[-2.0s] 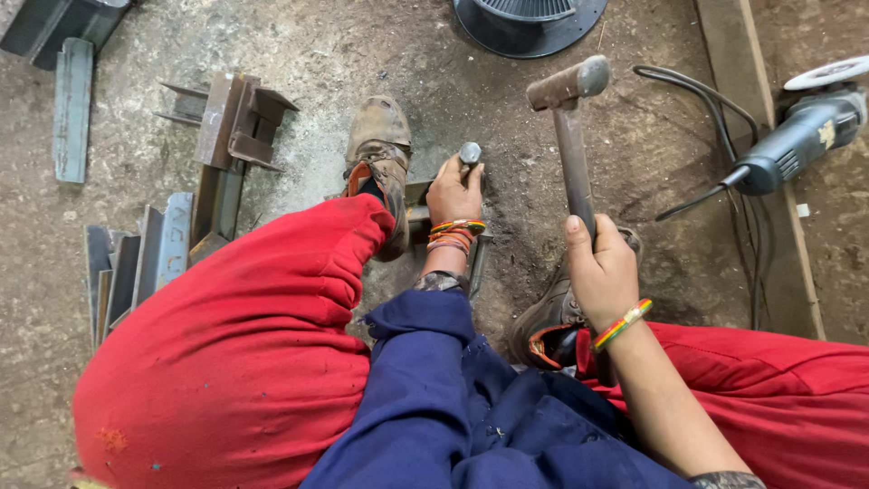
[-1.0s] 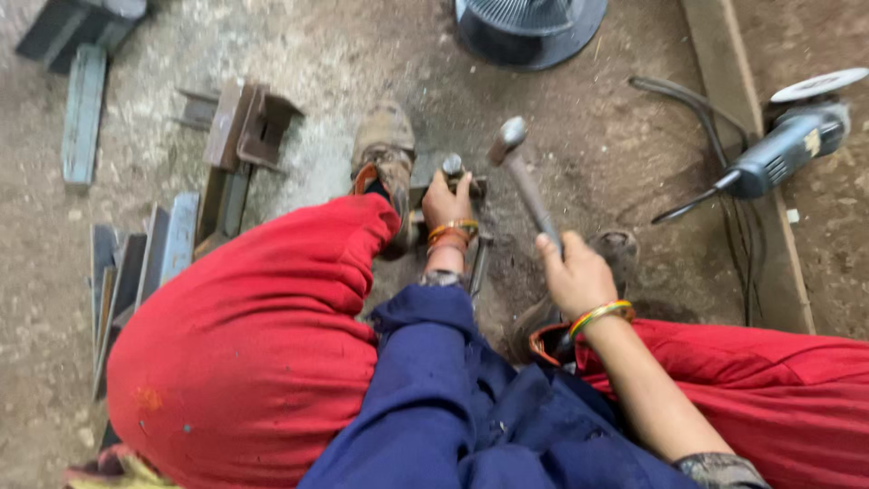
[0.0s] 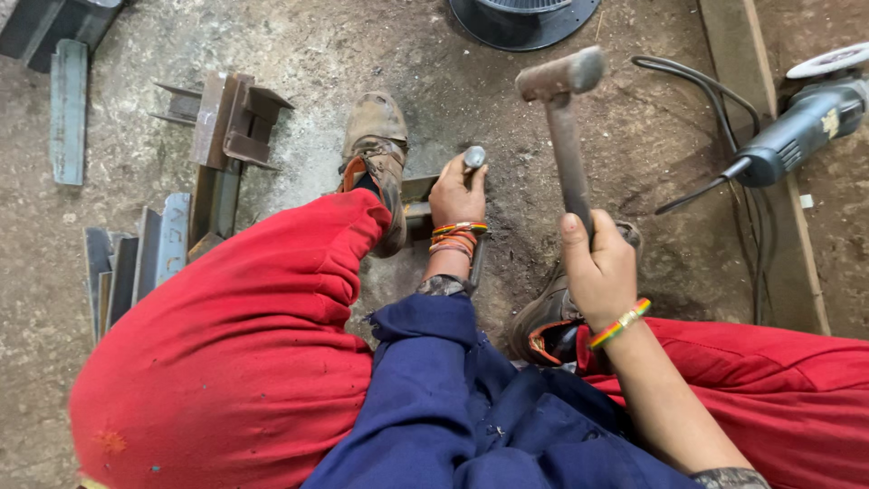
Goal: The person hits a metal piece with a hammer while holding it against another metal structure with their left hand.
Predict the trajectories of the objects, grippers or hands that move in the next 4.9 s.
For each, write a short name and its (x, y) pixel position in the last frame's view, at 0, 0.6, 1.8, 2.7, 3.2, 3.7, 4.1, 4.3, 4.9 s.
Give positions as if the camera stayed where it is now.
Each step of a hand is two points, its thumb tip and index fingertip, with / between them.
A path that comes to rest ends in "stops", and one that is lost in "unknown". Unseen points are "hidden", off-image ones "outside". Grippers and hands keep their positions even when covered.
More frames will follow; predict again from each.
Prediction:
metal-handled hammer: (566, 141) (551, 162) (611, 130) (588, 154) (597, 155) (605, 154) (590, 132) (617, 131) (506, 189)
right hand: (565, 217)/(568, 230) (558, 234)/(569, 241) (598, 208)/(594, 231) (562, 235)/(573, 238) (568, 238)/(573, 239) (575, 241)/(576, 245) (587, 212)/(581, 237) (604, 207)/(593, 230) (528, 239)/(548, 253)

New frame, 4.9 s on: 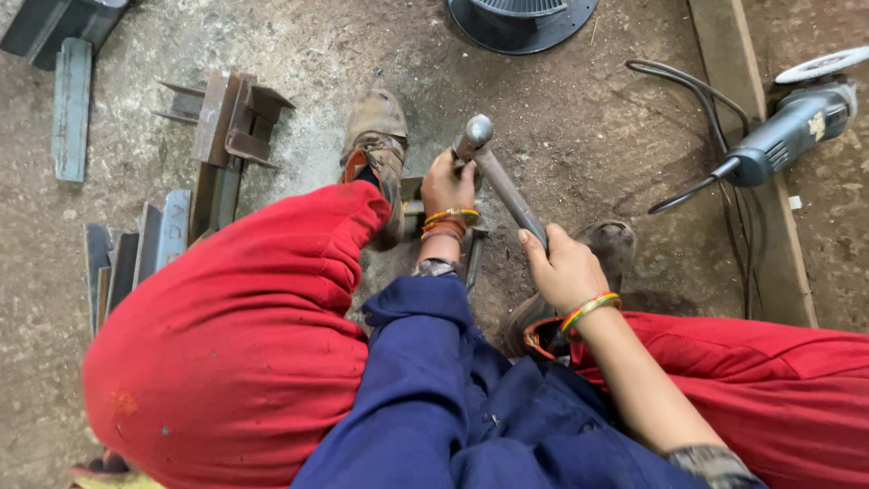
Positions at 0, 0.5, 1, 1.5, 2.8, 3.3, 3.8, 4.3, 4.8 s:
metal-handled hammer: (504, 186) (506, 178) (509, 178) (524, 168) (577, 134) (578, 150) (578, 152) (580, 147) (547, 155)
steel chisel: (459, 162) (470, 158) (474, 161) (477, 154) (470, 169) (479, 164) (476, 159) (477, 157) (464, 157)
right hand: (525, 234)/(545, 249) (530, 228)/(549, 245) (531, 226)/(548, 238) (540, 225)/(553, 235) (577, 212)/(569, 239) (563, 231)/(567, 242) (565, 236)/(567, 244) (566, 231)/(568, 242) (555, 220)/(557, 243)

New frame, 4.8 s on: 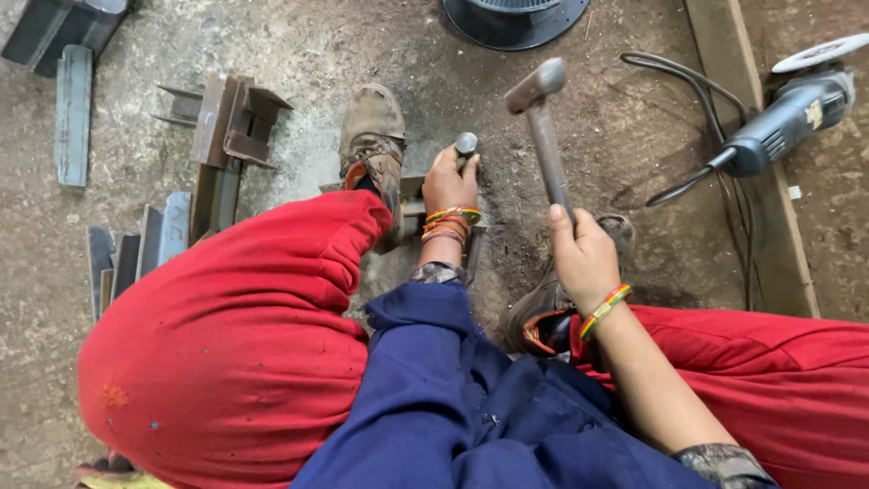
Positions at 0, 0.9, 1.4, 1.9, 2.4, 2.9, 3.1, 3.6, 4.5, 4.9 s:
metal-handled hammer: (546, 145) (562, 133) (551, 130) (555, 138) (570, 136) (574, 138) (567, 139) (495, 174) (557, 134) (515, 165)
steel chisel: (463, 152) (465, 152) (462, 185) (457, 198) (447, 177) (445, 176) (445, 175) (450, 165) (453, 152) (460, 147)
left hand: (476, 157)/(463, 147) (477, 156)/(465, 143) (462, 190)/(451, 182) (449, 180)/(439, 189) (445, 168)/(426, 167) (444, 168)/(428, 165) (446, 166)/(432, 164) (464, 167)/(454, 158) (468, 155)/(456, 145) (474, 150)/(464, 142)
right hand: (555, 210)/(558, 234) (556, 212)/(561, 224) (560, 195)/(565, 218) (564, 202)/(567, 228) (573, 199)/(566, 222) (575, 198)/(569, 226) (570, 199)/(566, 224) (524, 225)/(546, 231) (559, 205)/(562, 219) (528, 209)/(545, 225)

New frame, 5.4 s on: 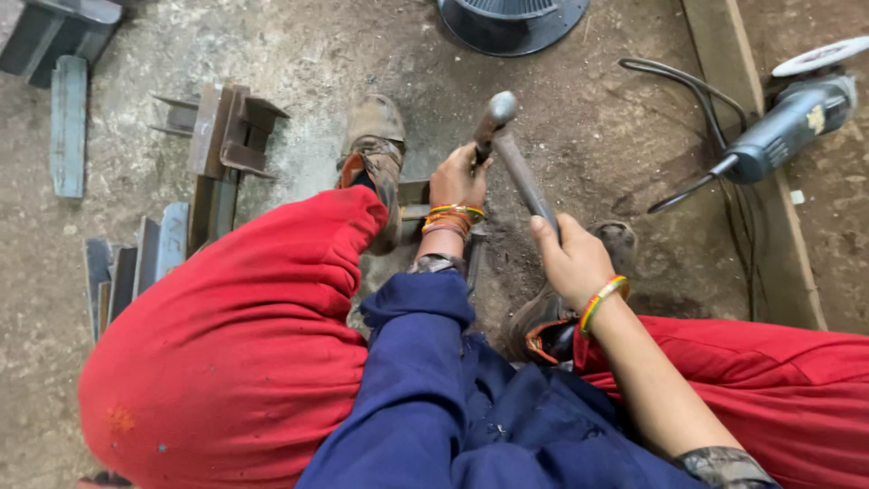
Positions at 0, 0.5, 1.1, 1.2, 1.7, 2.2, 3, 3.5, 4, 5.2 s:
metal-handled hammer: (519, 168) (528, 167) (547, 144) (591, 122) (578, 135) (570, 142) (519, 177) (621, 122) (593, 130) (570, 148)
left hand: (492, 153)/(483, 141) (494, 155)/(486, 140) (490, 158)/(482, 147) (494, 157)/(485, 146) (495, 157)/(486, 145) (493, 157)/(484, 142) (491, 162)/(484, 147) (480, 169)/(468, 156) (482, 168)/(471, 154) (498, 161)/(491, 149)
right hand: (534, 211)/(549, 224) (543, 211)/(554, 232) (558, 206)/(562, 228) (582, 210)/(579, 231) (575, 220)/(573, 233) (570, 223)/(571, 236) (536, 233)/(548, 254) (608, 198)/(591, 225) (589, 204)/(578, 232) (574, 227)/(566, 245)

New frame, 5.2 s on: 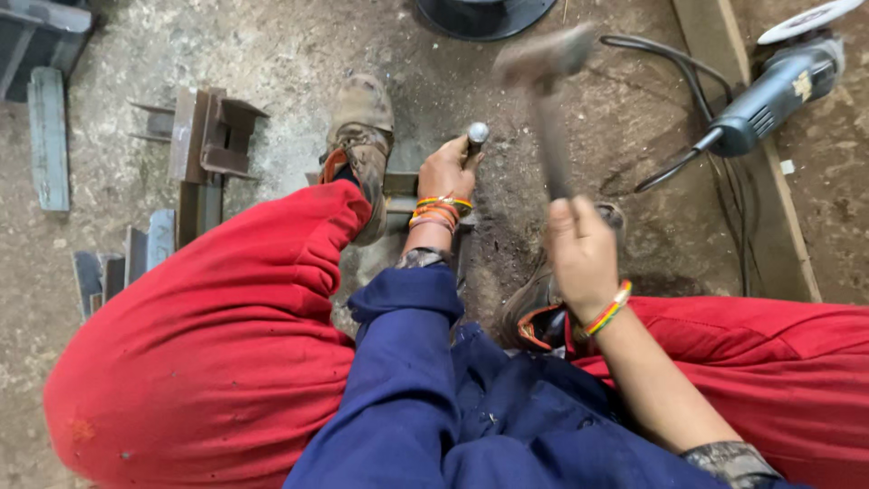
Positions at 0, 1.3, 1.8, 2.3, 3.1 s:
metal-handled hammer: (550, 129) (503, 168) (502, 163) (561, 194) (569, 195)
steel chisel: (474, 143) (469, 144) (461, 145) (420, 183) (429, 178)
left hand: (482, 149)/(474, 136) (479, 154)/(473, 140) (475, 157)/(468, 140) (439, 183)/(427, 175) (440, 171)/(429, 156)
right hand: (560, 210)/(553, 228) (525, 216)/(537, 237) (524, 214)/(532, 236) (547, 209)/(545, 225) (525, 225)/(535, 221)

